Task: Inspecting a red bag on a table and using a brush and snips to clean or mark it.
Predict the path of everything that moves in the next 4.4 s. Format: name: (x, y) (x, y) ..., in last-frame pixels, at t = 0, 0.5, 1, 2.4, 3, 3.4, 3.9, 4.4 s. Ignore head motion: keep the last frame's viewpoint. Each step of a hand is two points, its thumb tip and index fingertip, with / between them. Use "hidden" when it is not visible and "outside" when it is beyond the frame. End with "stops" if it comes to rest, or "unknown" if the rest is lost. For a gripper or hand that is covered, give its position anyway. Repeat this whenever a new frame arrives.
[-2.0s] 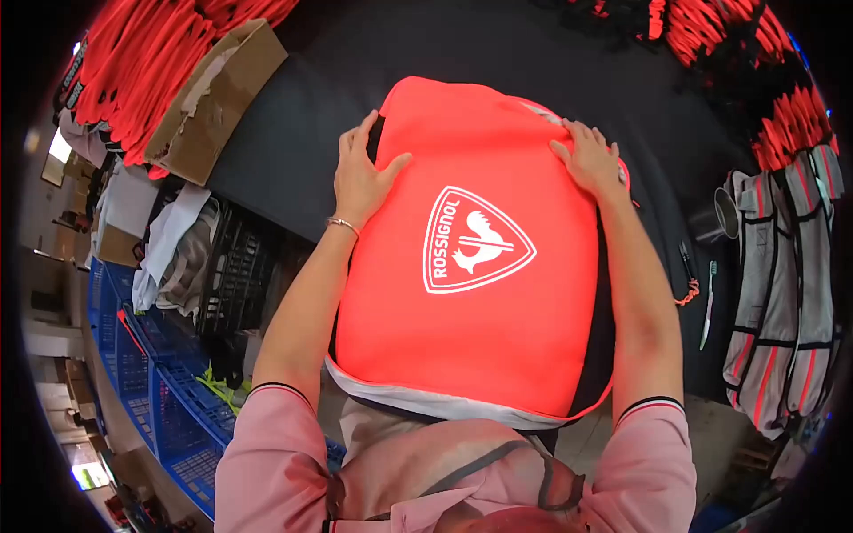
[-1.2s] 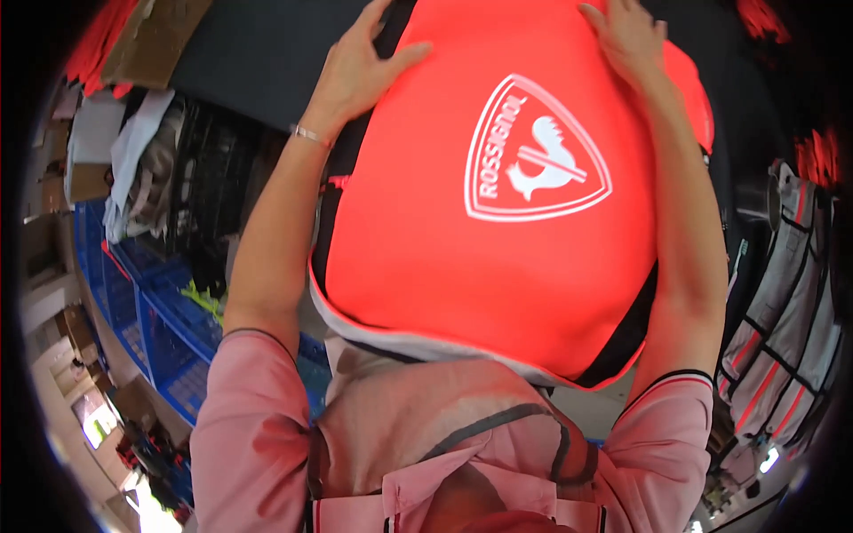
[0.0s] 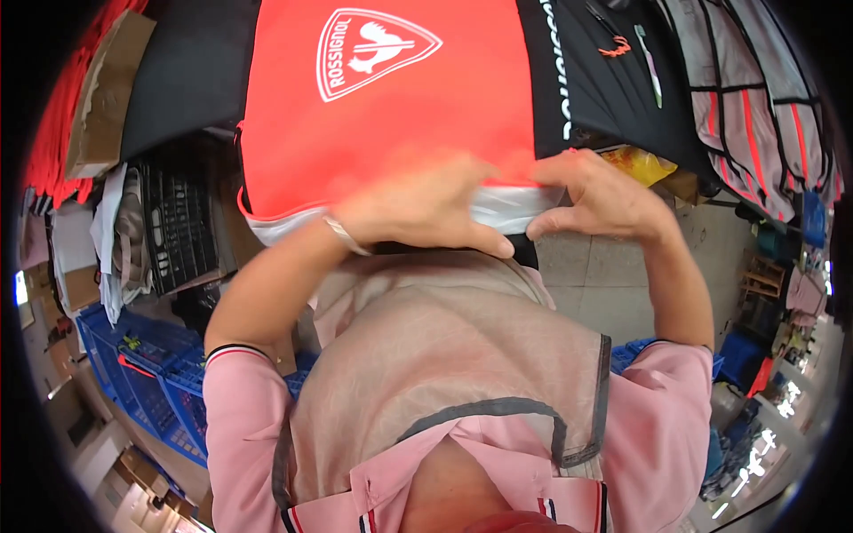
red Rossignol backpack: (400, 107) (383, 73) (382, 0) (439, 15) (442, 24) outside hidden outside
left hand: (499, 254)/(481, 197) (426, 265)/(396, 239) (365, 97)/(357, 63) (355, 146)/(343, 125) (376, 167)/(367, 147) outside unknown
right hand: (535, 236)/(529, 192) (468, 246)/(456, 224) (429, 87)/(441, 72) (642, 78)/(639, 32) (428, 158)/(427, 128) outside unknown

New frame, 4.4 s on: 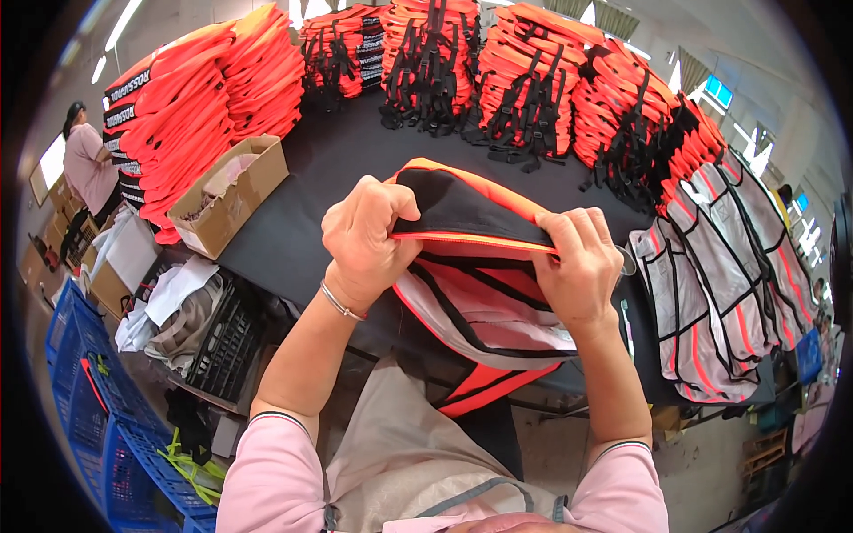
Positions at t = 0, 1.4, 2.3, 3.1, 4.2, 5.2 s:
red Rossignol backpack: (477, 266) (449, 343) (425, 307) (465, 337) (456, 338) (450, 304)
left hand: (403, 226)/(403, 216) (452, 315)/(460, 279) (418, 223)/(414, 198) (452, 403)/(442, 402) (453, 302)/(458, 290) (390, 202)/(386, 162)
right hand: (547, 242)/(547, 221) (543, 220)/(540, 216) (446, 209)/(433, 193) (488, 412)/(497, 404) (428, 245)/(434, 242) (526, 227)/(524, 207)

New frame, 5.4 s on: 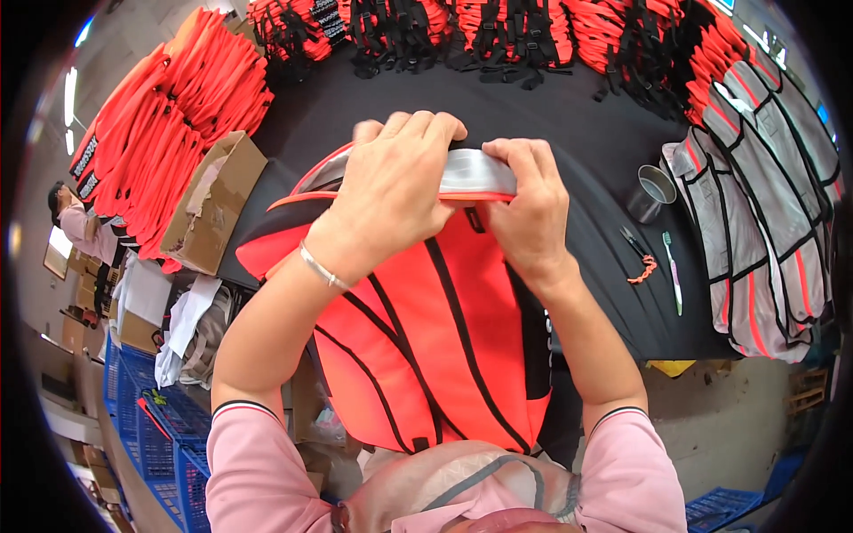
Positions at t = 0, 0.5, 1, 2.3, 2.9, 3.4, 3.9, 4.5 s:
red Rossignol backpack: (426, 300) (428, 322) (453, 323) (483, 324) (445, 303) (442, 305) (441, 303) (465, 316)
left hand: (456, 193)/(460, 134) (470, 399)/(471, 381) (479, 277)/(482, 273) (516, 312)/(517, 280) (375, 181)/(361, 173) (380, 223)/(382, 199) (431, 151)/(423, 150) (391, 165)/(386, 160)
right hand: (506, 183)/(500, 150) (512, 373)/(491, 360) (490, 227)/(504, 274) (497, 203)/(499, 190) (518, 187)/(521, 160) (522, 239)/(497, 216) (500, 126)/(508, 139) (487, 179)/(485, 174)

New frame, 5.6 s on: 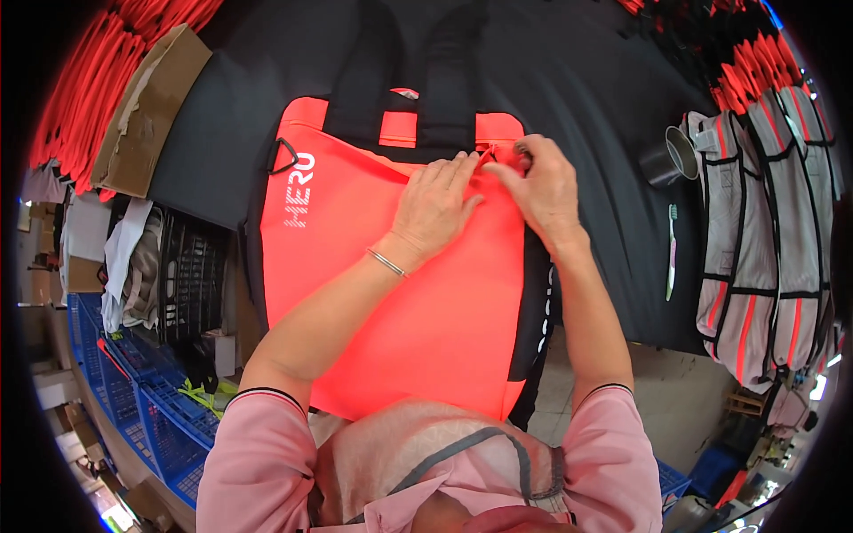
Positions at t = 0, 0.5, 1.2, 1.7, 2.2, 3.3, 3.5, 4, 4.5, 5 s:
black thread snips with orange cord: (524, 159) (558, 148) (525, 127) (521, 108) (479, 149) (512, 113) (510, 112) (506, 111) (454, 148) (470, 138)
left hand: (475, 195)/(474, 154) (466, 204)/(471, 176) (465, 162)/(458, 159) (455, 164)/(449, 160) (455, 161)/(450, 159) (430, 157)/(414, 156) (426, 146)/(409, 146) (432, 154)/(425, 155) (425, 155)/(417, 152) (390, 150)/(382, 146)
right hand: (504, 162)/(522, 152) (540, 159)/(552, 167) (497, 136)/(521, 150) (513, 121)/(531, 95) (486, 151)/(497, 144) (481, 131)/(513, 111) (481, 132)/(512, 111) (480, 129)/(509, 106) (458, 152)/(472, 146) (420, 153)/(423, 150)

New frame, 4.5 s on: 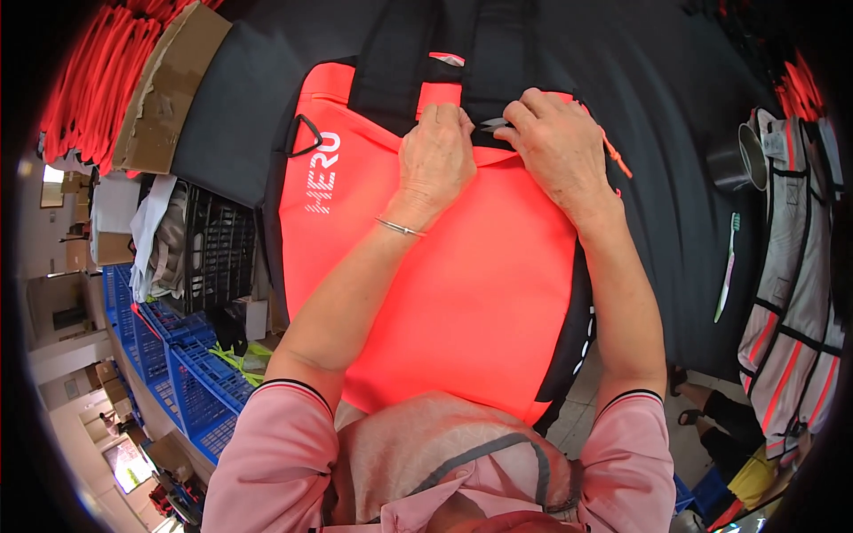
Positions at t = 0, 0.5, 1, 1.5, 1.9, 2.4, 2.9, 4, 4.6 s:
red Rossignol backpack: (433, 253) (444, 253) (456, 258) (438, 249) (434, 242) (436, 244) (438, 239) (429, 239) (424, 250)
black thread snips with orange cord: (498, 125) (519, 114) (539, 104) (558, 94) (498, 68) (485, 82) (454, 101) (468, 107) (408, 193)
left hand: (467, 128)/(458, 125) (428, 120)/(420, 115) (416, 111)/(413, 109) (412, 164)/(403, 157) (420, 111)/(415, 101) (432, 114)/(421, 108) (410, 103)/(406, 101) (371, 82)/(337, 70) (333, 140)/(342, 118)
right hand: (505, 128)/(522, 123) (460, 126)/(465, 124) (463, 114)/(476, 103) (543, 93)/(554, 97) (476, 67)/(489, 74) (472, 81)/(482, 85) (450, 111)/(472, 96) (439, 112)/(454, 101) (422, 190)/(378, 169)

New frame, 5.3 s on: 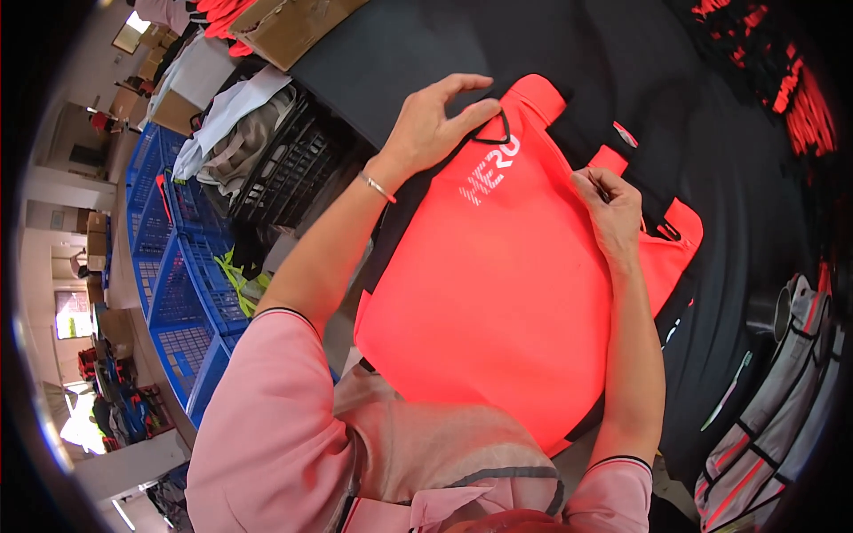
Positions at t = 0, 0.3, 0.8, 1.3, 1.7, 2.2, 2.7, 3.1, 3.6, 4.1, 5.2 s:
red Rossignol backpack: (513, 273) (508, 277) (524, 273) (530, 265) (512, 290) (523, 278) (533, 291) (533, 292) (524, 292) stops
black thread snips with orange cord: (600, 188) (607, 182) (687, 166) (666, 192) (737, 301) (676, 341) (605, 374) (580, 370) (578, 370) (573, 366) (572, 367)
left hand: (492, 112)/(476, 81) (443, 188)/(421, 146) (417, 188)/(409, 170) (508, 77)/(501, 51) (673, 223)/(668, 185) (588, 358)/(596, 340) (536, 339)/(550, 321) (531, 345)/(550, 339) (524, 347)/(548, 343) stops
right hand: (572, 176)/(573, 178) (584, 168)/(583, 173) (667, 145)/(658, 154) (647, 179)/(661, 150) (718, 271)/(726, 234) (623, 283)/(606, 264) (594, 370)/(603, 361) (564, 367)/(580, 362) (561, 368)/(572, 366) stops

